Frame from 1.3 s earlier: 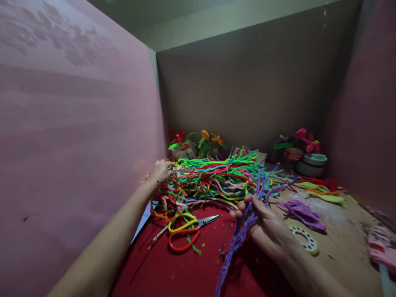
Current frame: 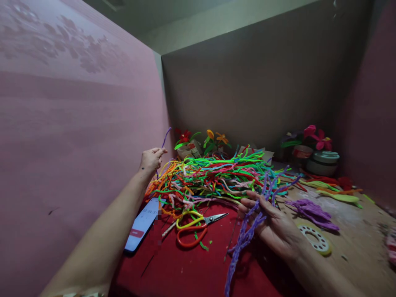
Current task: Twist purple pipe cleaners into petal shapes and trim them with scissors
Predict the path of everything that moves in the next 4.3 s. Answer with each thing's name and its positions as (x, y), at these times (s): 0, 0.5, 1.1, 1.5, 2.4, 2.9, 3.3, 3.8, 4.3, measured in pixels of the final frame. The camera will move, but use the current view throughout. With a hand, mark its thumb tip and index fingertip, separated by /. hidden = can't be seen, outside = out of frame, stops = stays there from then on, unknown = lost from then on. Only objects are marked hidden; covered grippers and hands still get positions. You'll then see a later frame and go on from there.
bunch of purple pipe cleaners: (255, 216) (256, 216) (256, 213) (258, 205) (276, 211) (278, 222) (258, 206) (235, 211) (231, 207)
single purple pipe cleaner: (162, 150) (169, 160) (157, 144) (241, 214) hidden hidden hidden hidden hidden
left hand: (165, 149)/(167, 152) (172, 158)/(169, 157) (153, 158)/(153, 159) (229, 211)/(228, 215) (255, 229)/(252, 237) (247, 263)/(244, 275) (207, 217)/(209, 222) (221, 211)/(218, 217) (220, 203)/(217, 208)
right hand: (258, 196)/(250, 194) (256, 198)/(249, 194) (254, 199)/(247, 196) (260, 194)/(253, 186) (283, 184)/(291, 191) (291, 181)/(299, 197) (320, 176)/(328, 189) (246, 216)/(242, 219) (246, 221)/(244, 225)

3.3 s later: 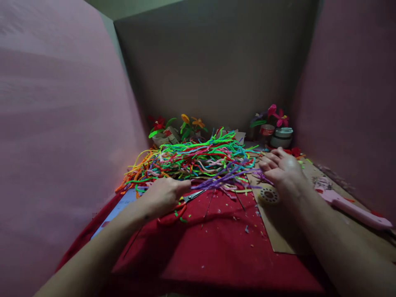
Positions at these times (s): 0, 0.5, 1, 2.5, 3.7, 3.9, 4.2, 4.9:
bunch of purple pipe cleaners: (226, 178) (208, 187) (206, 184) (211, 179) (215, 182) (213, 183) (213, 183) (215, 187)
left hand: (182, 196)/(184, 200) (196, 189)/(194, 195) (196, 183)/(194, 188) (207, 182)/(213, 182) (214, 170)/(218, 176) (211, 169)/(216, 172) (210, 169)/(215, 173) (179, 208)/(182, 210)
right hand: (274, 147)/(278, 156) (217, 189)/(214, 192) (218, 194)/(217, 197) (226, 168)/(217, 171) (218, 189)/(213, 196) (215, 191)/(212, 199) (217, 190)/(214, 196) (225, 180)/(225, 187)

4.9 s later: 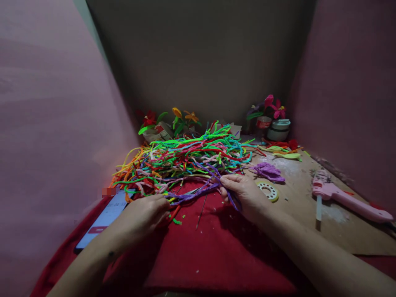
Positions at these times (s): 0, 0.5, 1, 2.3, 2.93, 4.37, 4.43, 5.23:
bunch of purple pipe cleaners: (209, 186) (209, 182) (210, 185) (212, 185) (213, 184) (204, 193) (204, 193) (213, 186)
scissors with yellow and orange handles: (172, 208) (172, 208) (174, 206) (170, 211) (161, 210) (178, 201) (178, 201) (162, 201)
left hand: (172, 210)/(175, 211) (178, 192)/(182, 189) (170, 205)/(172, 208) (163, 213)/(166, 211) (168, 211)/(171, 206) (167, 211)/(184, 200) (167, 212)/(185, 200) (205, 197)/(208, 190)
right hand: (220, 179)/(220, 186) (218, 183)/(218, 187) (218, 184)/(219, 189) (218, 187)/(217, 191) (217, 184)/(219, 190) (213, 197)/(214, 206) (213, 197)/(213, 206) (213, 191)/(213, 198)

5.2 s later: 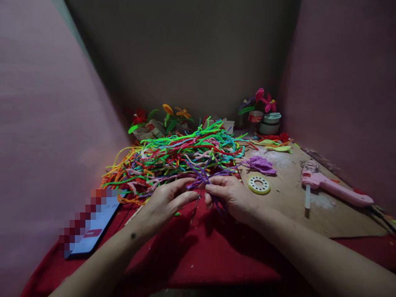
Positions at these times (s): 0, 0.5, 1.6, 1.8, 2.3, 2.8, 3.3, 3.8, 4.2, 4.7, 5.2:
bunch of purple pipe cleaners: (204, 181) (197, 180) (198, 183) (198, 182) (198, 178) (199, 178) (204, 178) (204, 191) (203, 188) (202, 189) (205, 183)
left hand: (196, 193)/(200, 186) (193, 162)/(191, 175) (200, 176)/(197, 186) (199, 173)/(197, 182) (205, 180)/(200, 190) (207, 179)/(195, 188) (205, 179)/(204, 185) (200, 189)/(210, 184) (202, 193)/(202, 200) (202, 185)/(202, 182) (206, 188)/(200, 196)
right hand: (205, 187)/(204, 194) (202, 195)/(198, 202) (207, 190)/(200, 201) (205, 194)/(201, 201) (202, 192)/(206, 200) (203, 189)/(204, 197) (207, 186)/(207, 191) (209, 188)/(211, 194) (210, 197)/(212, 205) (209, 187)/(211, 197) (209, 195)/(207, 202)

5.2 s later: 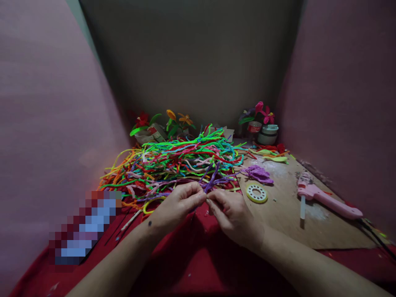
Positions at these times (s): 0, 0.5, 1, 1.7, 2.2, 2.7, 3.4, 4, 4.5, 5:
bunch of purple pipe cleaners: (207, 190) (205, 189) (207, 200) (205, 203) (206, 200) (205, 199) (208, 201) (209, 194) (214, 190) (212, 191)
left hand: (208, 195)/(201, 203) (203, 190)/(199, 200) (204, 192)/(201, 202) (206, 188)/(200, 196) (205, 191)/(209, 194) (207, 191)/(204, 201) (207, 188)/(201, 198) (206, 186)/(207, 186) (207, 203)/(213, 200) (207, 198)/(211, 198)
right hand: (210, 202)/(208, 209) (209, 199)/(205, 207) (206, 201)/(210, 210) (203, 205)/(207, 214) (203, 204)/(204, 210) (201, 203)/(205, 212) (202, 202)/(211, 205) (208, 193)/(209, 195) (215, 189)/(215, 192) (212, 199)/(213, 198)

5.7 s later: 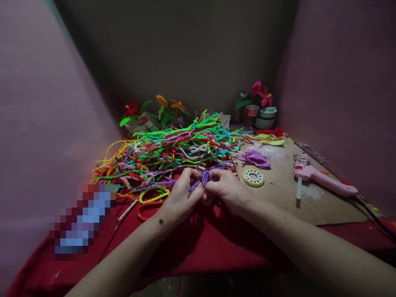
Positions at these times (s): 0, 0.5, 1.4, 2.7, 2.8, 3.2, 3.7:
left hand: (206, 185)/(202, 180) (207, 184)/(204, 181) (197, 193)/(196, 202) (208, 190)/(201, 166) (208, 187)/(204, 168) (211, 185)/(206, 177) (205, 191)/(207, 169)
right hand: (207, 192)/(205, 186) (205, 177)/(209, 179) (202, 183)/(206, 188) (204, 184)/(205, 189) (204, 182)/(204, 186) (205, 176)/(204, 180) (206, 175)/(207, 178)

